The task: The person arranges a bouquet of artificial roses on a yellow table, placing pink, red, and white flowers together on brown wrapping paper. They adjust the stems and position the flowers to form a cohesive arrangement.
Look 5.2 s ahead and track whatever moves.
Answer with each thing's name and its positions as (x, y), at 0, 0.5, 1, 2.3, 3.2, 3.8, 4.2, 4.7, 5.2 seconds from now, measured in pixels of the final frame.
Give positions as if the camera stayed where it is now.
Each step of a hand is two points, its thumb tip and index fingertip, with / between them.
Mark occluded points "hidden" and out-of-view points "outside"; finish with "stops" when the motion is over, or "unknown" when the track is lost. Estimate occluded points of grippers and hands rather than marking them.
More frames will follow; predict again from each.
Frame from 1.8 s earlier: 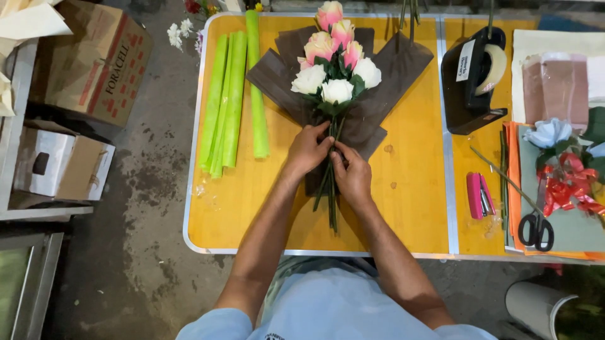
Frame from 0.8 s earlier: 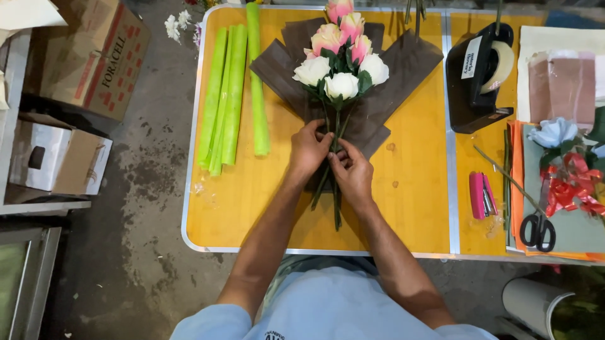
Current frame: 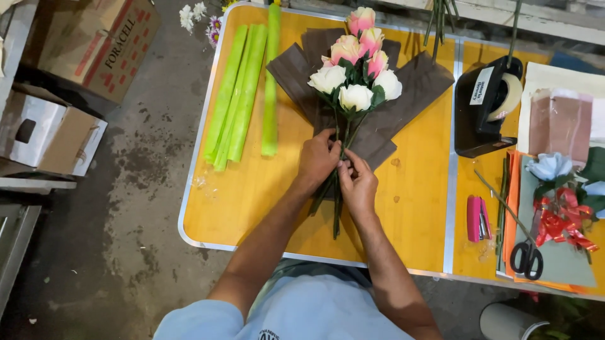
left hand: (338, 142)/(336, 131) (338, 143)/(335, 132) (341, 145)/(338, 136) (339, 149)/(339, 135) (334, 166)/(335, 153) (343, 157)/(343, 153) (348, 158)/(350, 157) (349, 156)/(353, 155) (352, 159)/(354, 153)

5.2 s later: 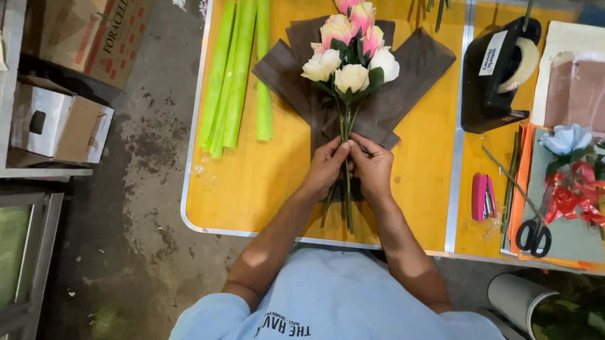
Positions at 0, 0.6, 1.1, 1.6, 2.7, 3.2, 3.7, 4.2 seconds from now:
bouquet of pink and white artificial roses: (351, 86) (349, 88) (353, 84) (350, 83) (358, 80) (360, 82) (358, 80) (360, 75)
left hand: (349, 143)/(352, 136) (345, 145)/(347, 137) (343, 144)/(351, 140) (347, 148)/(347, 138) (344, 135)/(351, 150) (347, 137)/(352, 146) (349, 137)/(356, 149) (352, 138)/(361, 142)
right hand: (351, 142)/(352, 134) (339, 129)/(346, 131) (348, 124)/(350, 125) (360, 119)/(359, 120) (350, 123)/(352, 129) (352, 123)/(353, 133) (353, 126)/(353, 131) (378, 151)/(375, 147)

